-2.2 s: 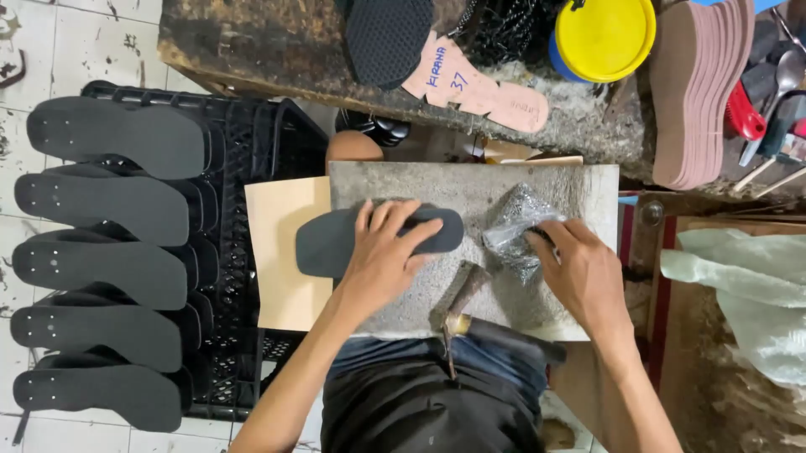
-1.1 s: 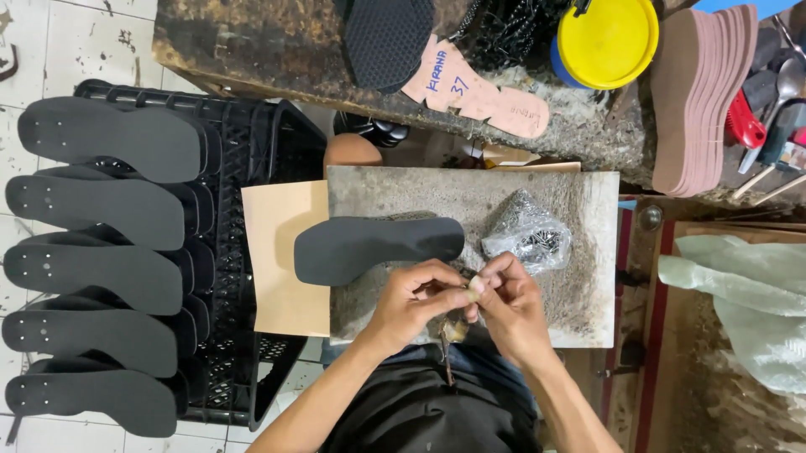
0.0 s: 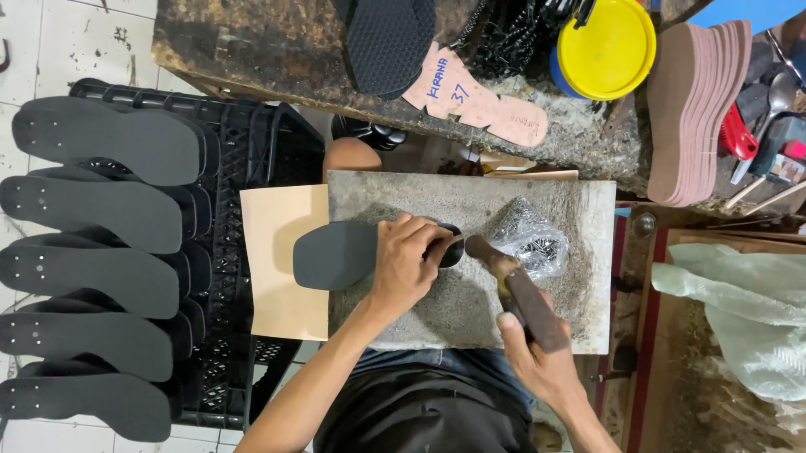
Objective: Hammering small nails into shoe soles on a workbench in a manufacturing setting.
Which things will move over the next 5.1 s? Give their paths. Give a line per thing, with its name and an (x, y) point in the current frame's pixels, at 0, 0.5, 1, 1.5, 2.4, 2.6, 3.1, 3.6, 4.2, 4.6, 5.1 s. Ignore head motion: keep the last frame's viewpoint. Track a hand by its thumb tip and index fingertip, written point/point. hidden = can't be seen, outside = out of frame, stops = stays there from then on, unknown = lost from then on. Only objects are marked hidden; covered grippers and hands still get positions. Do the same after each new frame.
cobbler's hammer: (516, 289) (519, 286) (510, 273) (531, 299) (469, 283) (457, 346) (475, 347) (475, 347) (475, 347) (475, 347) (458, 341)
left hand: (446, 241)/(449, 236) (448, 237)/(446, 244) (457, 266)/(441, 232) (435, 270)/(426, 225) (425, 270)/(426, 223) (434, 273)/(436, 222) (537, 217)/(533, 223) (527, 235)/(527, 236) (472, 279)/(481, 268) (470, 335)/(471, 323) (454, 262)/(451, 257)
right hand: (505, 317)/(510, 280) (502, 316)/(507, 322) (505, 302)/(504, 310) (524, 320)/(519, 335) (467, 305)/(473, 293) (469, 358)/(493, 345) (521, 287)/(521, 283) (541, 278)/(541, 258) (543, 284)/(544, 283) (479, 327)/(472, 338) (462, 360)/(481, 341)

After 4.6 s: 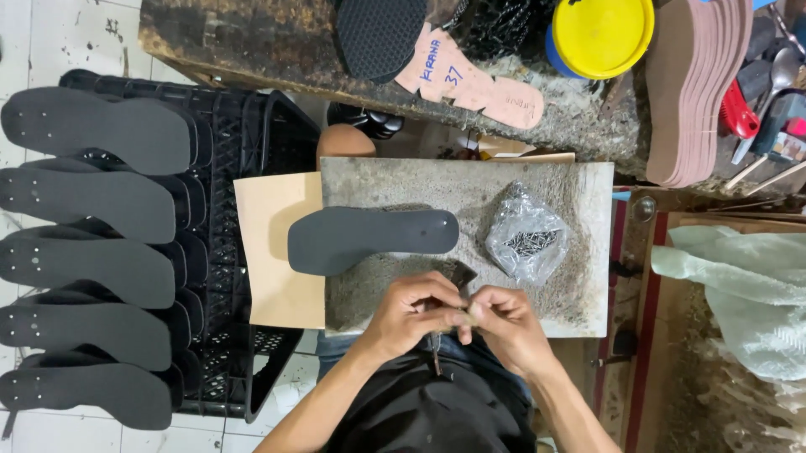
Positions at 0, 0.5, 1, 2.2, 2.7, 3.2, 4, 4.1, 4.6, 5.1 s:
black heeled shoe sole: (370, 237) (368, 235) (363, 238) (366, 240) (368, 246) (367, 244) (366, 243) (369, 259) (374, 244) (374, 240)
cobbler's hammer: (448, 322) (452, 323) (498, 301) (488, 294) (554, 336) (457, 287) (435, 337) stops
left hand: (463, 317)/(464, 305) (448, 246)/(445, 241) (445, 243)/(439, 253) (414, 255)/(415, 216) (419, 256)/(418, 213) (416, 254)/(418, 212) (400, 252)/(414, 249) (401, 264)/(415, 271) (423, 265)/(425, 232) (446, 294)/(445, 284)
right hand: (472, 308)/(465, 320) (458, 343)/(476, 324) (498, 316)/(486, 314) (500, 318)/(504, 311) (534, 302)/(535, 297) (468, 301)/(484, 290) (523, 251)/(524, 247) (524, 246)/(524, 246) (525, 262)/(520, 257) (452, 278)/(456, 292)

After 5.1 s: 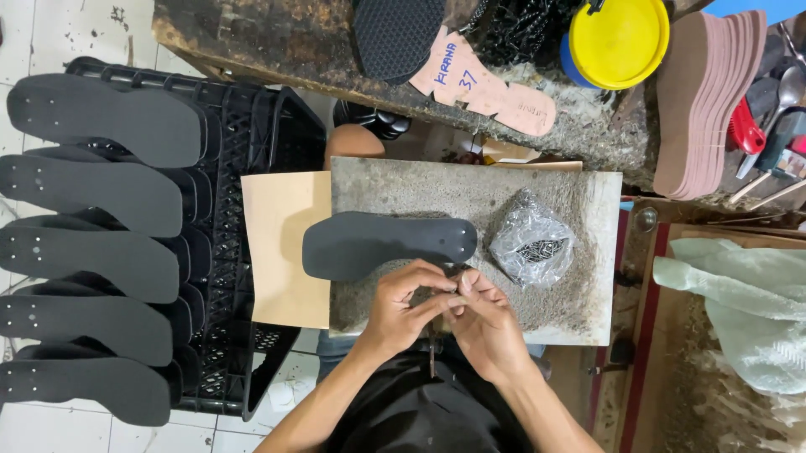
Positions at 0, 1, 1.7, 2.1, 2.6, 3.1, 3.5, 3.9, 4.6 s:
black heeled shoe sole: (387, 242) (379, 242) (372, 246) (376, 252) (369, 255) (372, 249) (377, 236) (384, 232) (386, 231)
cobbler's hammer: (441, 330) (490, 304) (457, 271) (496, 303) (516, 344) (469, 275) (443, 336) (453, 334) (453, 334)
left hand: (458, 298)/(456, 288) (436, 232)/(433, 243) (432, 231)/(431, 242) (423, 275)/(412, 223) (413, 261)/(408, 225) (410, 261)/(409, 220) (402, 251)/(432, 221) (414, 249)/(432, 228) (466, 309)/(459, 290)
right hand: (463, 283)/(467, 297) (488, 335)/(497, 320) (476, 298)/(479, 287) (524, 331)/(514, 313) (528, 335)/(515, 329) (499, 311)/(508, 309) (468, 356)/(489, 335) (525, 253)/(530, 248) (476, 300)/(464, 294)

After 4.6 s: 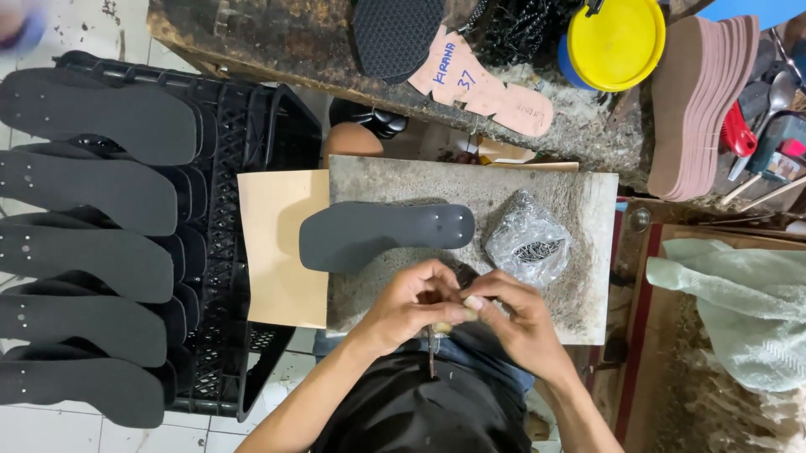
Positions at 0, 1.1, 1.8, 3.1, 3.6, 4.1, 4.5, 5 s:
black heeled shoe sole: (384, 232) (377, 232) (375, 235) (375, 241) (378, 238) (383, 271) (246, 220) (44, 124)
cobbler's hammer: (446, 331) (488, 292) (486, 279) (470, 281) (465, 314) (441, 318) stops
left hand: (465, 310)/(458, 291) (435, 235)/(436, 242) (433, 246)/(432, 244) (403, 252)/(405, 211) (404, 253)/(405, 209) (403, 297)/(419, 261) (257, 244)/(278, 233) (69, 124)/(74, 139)
right hand: (475, 301)/(463, 295) (485, 323)/(485, 287) (475, 312)/(481, 306) (474, 294)/(466, 246) (471, 318)/(477, 318) (464, 293)/(464, 259) (329, 258)/(326, 229) (118, 131)/(126, 108)

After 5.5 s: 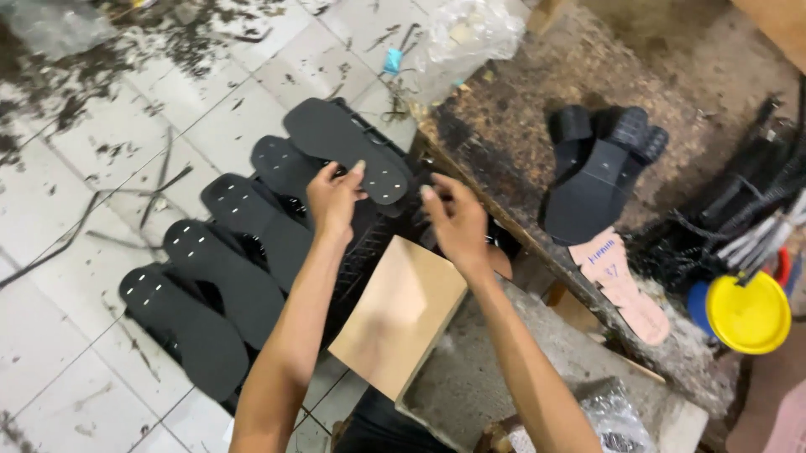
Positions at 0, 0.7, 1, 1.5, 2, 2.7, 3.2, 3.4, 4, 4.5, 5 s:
black heeled shoe sole: (601, 179) (618, 217) (568, 378) outside outside (554, 406) (510, 358) (512, 357) (535, 363) (522, 358) (514, 355)
cobbler's hammer: (497, 437) (497, 437) (497, 437) (497, 437) (497, 437) (497, 437) (497, 437) (497, 437) (497, 437) outside outside
left hand: (362, 163)/(338, 162) (522, 292)/(514, 265) (546, 315)/(550, 319) (572, 445)/(564, 420) outside/(580, 451) (577, 375)/(588, 375) (534, 395)/(567, 381) (538, 400)/(569, 381) outside/(600, 448) (568, 389)/(566, 388) (569, 382)/(566, 382)
right hand: (432, 190)/(439, 177) (561, 249)/(640, 237) (508, 438)/(586, 408) (591, 450)/(597, 406) outside (617, 450)/(618, 444) (625, 449)/(625, 442) (632, 449)/(637, 448) outside outside outside

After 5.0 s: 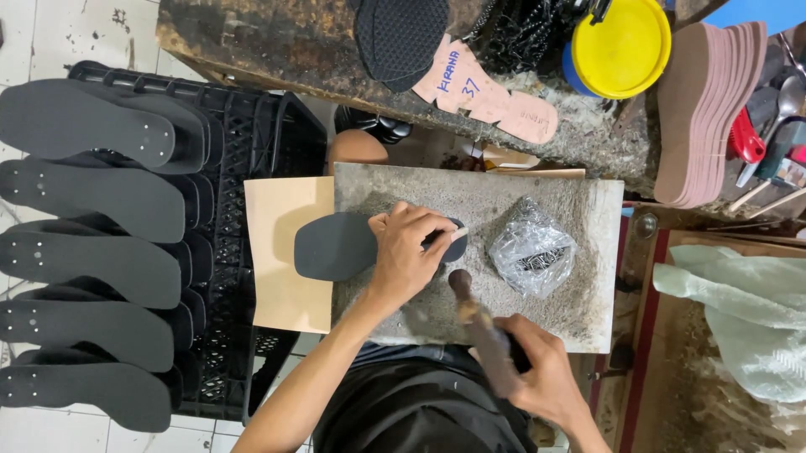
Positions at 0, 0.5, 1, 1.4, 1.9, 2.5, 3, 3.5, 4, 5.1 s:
cobbler's hammer: (485, 333) (521, 286) (502, 269) (523, 277) (574, 337) (498, 273) (459, 337) (464, 341) (464, 341) (457, 331)
left hand: (456, 233)/(454, 234) (451, 229)/(453, 235) (448, 230)/(451, 237) (446, 269)/(437, 219) (438, 262)/(432, 216) (430, 266)/(431, 219) (432, 259)/(451, 222) (435, 258)/(447, 236) (468, 273)/(472, 262) (465, 249)/(462, 245)
right hand: (485, 352)/(487, 329) (499, 309)/(512, 272) (496, 295)/(496, 295) (511, 308)/(505, 305) (535, 335)/(513, 336) (477, 305)/(487, 268) (467, 358)/(488, 339) (523, 266)/(526, 260) (540, 268)/(538, 259) (455, 353)/(472, 334)

